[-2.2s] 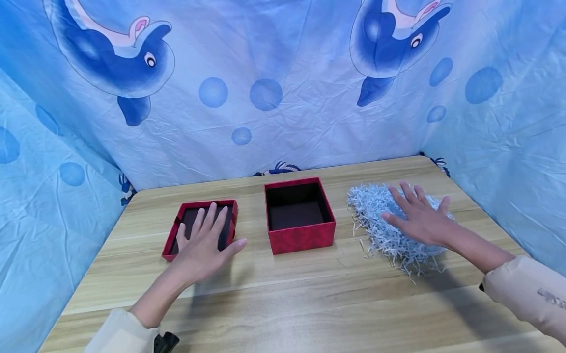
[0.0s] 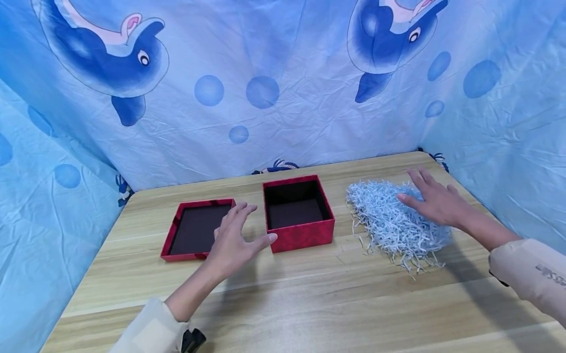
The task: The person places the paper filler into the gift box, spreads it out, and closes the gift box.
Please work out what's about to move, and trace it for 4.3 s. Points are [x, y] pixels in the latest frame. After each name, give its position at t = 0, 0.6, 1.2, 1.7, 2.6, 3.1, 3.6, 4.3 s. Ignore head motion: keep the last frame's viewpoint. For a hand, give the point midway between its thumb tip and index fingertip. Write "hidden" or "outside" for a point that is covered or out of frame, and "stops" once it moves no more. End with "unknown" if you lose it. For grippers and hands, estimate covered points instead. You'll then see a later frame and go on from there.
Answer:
left hand: [260, 221] [268, 221] [274, 221] stops
right hand: [403, 182] [408, 183] [405, 188] [403, 193] [395, 209] [392, 214] stops

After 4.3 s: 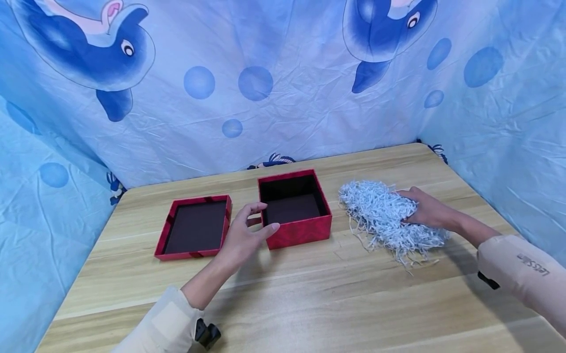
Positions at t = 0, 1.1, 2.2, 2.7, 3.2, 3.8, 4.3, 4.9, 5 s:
light blue shredded paper filler: [389, 218] [390, 206] [392, 190] [385, 184] [373, 179] [357, 180] [342, 181] [325, 186] [322, 187]
right hand: [393, 211] [406, 193] [407, 177] [399, 171] [388, 166] [368, 165] [352, 167] [333, 171] [330, 173]

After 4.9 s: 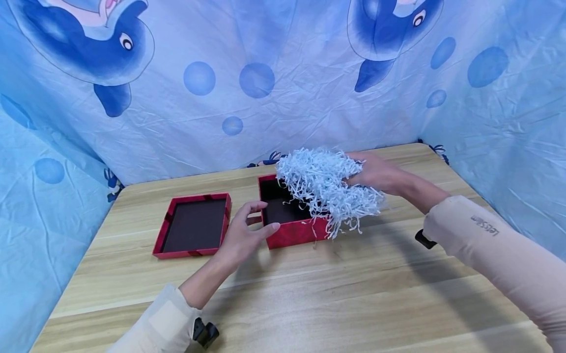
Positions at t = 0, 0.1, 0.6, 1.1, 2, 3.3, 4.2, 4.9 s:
light blue shredded paper filler: [327, 186] [324, 187] [315, 195] [308, 198] [301, 201] stops
right hand: [335, 171] [332, 173] [324, 176] [311, 177] [297, 184] [261, 186] [270, 180] [282, 201]

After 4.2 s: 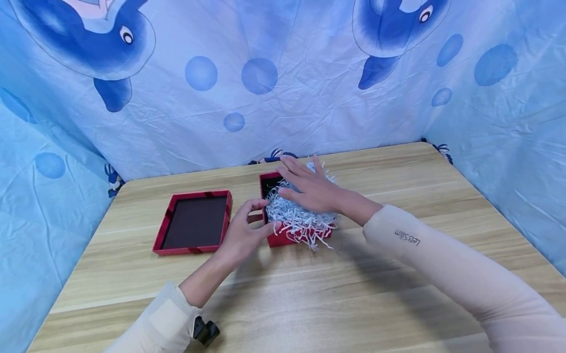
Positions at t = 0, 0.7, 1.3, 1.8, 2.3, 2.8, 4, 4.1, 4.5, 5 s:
right hand: [272, 178] [283, 199] [275, 199] unknown

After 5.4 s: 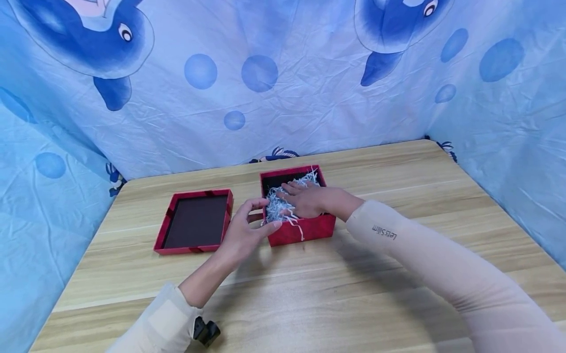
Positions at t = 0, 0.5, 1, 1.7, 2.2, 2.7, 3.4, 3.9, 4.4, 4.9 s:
right hand: [273, 204] [272, 205] [275, 199] [285, 215] [277, 208] [270, 210] [273, 214] [272, 210] [275, 201] [278, 209]

